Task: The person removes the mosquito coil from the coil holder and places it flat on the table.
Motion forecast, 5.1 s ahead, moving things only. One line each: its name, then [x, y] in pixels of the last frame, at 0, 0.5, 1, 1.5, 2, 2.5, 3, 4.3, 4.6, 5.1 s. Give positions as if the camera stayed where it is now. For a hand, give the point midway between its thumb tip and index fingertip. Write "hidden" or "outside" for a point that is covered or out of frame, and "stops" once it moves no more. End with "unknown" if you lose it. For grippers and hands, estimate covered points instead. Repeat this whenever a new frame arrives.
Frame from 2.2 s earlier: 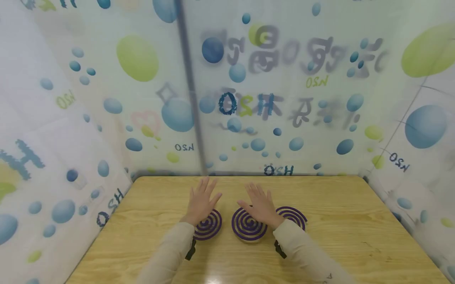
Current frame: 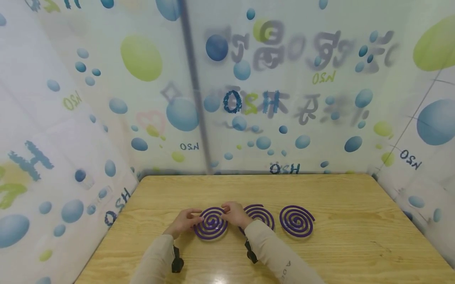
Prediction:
purple spiral mosquito coil: [211, 222] [211, 222] [210, 222] [210, 218] [211, 208] [216, 198] [217, 195] [217, 201] stops
left hand: [199, 215] [200, 215] [200, 215] [199, 211] [198, 199] [196, 196] [197, 196] [199, 203] stops
right hand: [217, 212] [217, 214] [217, 213] [216, 210] [220, 200] [224, 192] [226, 191] [228, 198] stops

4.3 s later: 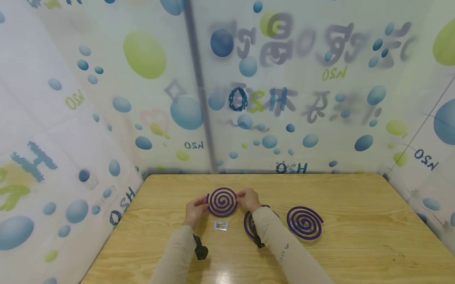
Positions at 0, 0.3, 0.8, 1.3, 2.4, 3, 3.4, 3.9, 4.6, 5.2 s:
left hand: [204, 203] [204, 203] [203, 204] [203, 205] [200, 197] [215, 198] [229, 203] [241, 206] [245, 214] [242, 216]
right hand: [233, 198] [233, 199] [233, 199] [233, 200] [235, 189] [246, 194] [262, 195] [267, 200] [266, 209] [263, 213]

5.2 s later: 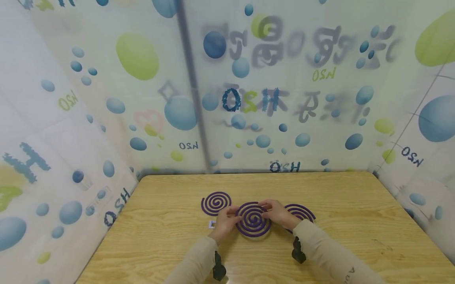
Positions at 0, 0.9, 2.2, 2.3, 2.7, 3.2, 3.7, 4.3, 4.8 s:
purple spiral mosquito coil: [253, 219] [251, 218] [251, 216] [251, 215] [252, 210] [253, 203] [253, 197] [252, 192] [252, 193]
left hand: [237, 215] [235, 213] [234, 210] [234, 209] [234, 203] [235, 197] stops
right hand: [257, 211] [256, 211] [256, 208] [256, 207] [257, 201] [262, 196] [263, 189] [262, 185] [261, 189]

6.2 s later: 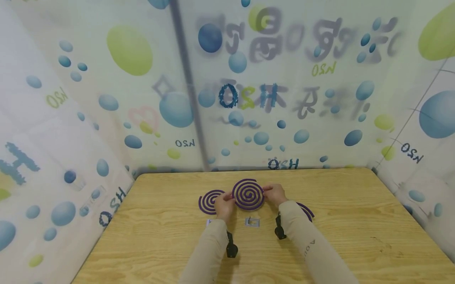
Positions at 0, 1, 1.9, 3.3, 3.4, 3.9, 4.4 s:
left hand: [229, 197] [231, 200] [231, 197] [257, 199] [261, 201] [273, 208] [278, 214]
right hand: [260, 192] [260, 191] [261, 189] [292, 186] [296, 187] [303, 195] [305, 202]

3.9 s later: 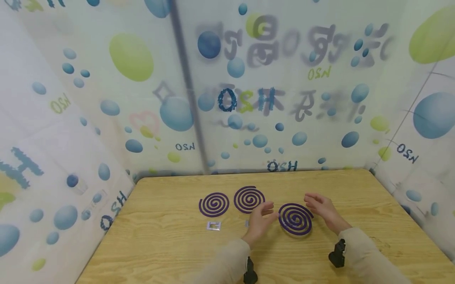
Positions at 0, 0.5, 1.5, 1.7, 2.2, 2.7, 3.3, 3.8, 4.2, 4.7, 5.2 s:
purple spiral mosquito coil: [296, 219] [296, 219] [295, 219] [295, 218] [294, 219] [295, 219] [294, 218] [294, 217] [295, 211] [295, 199] [291, 193]
left hand: [272, 209] [278, 215] [280, 217] [280, 216] [280, 218] [279, 218] [279, 217] [278, 216] [278, 208] [277, 198] [272, 195]
right hand: [302, 195] [304, 203] [301, 211] [301, 211] [301, 211] [301, 212] [301, 211] [302, 209] [305, 202] [307, 192] [301, 186]

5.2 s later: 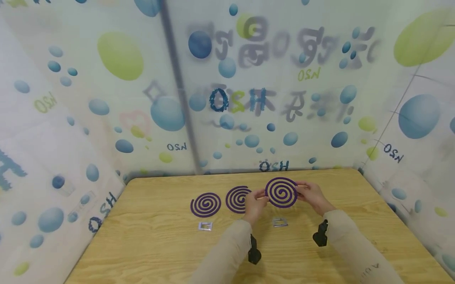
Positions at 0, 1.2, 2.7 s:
right hand: [292, 185] [287, 191] [288, 196]

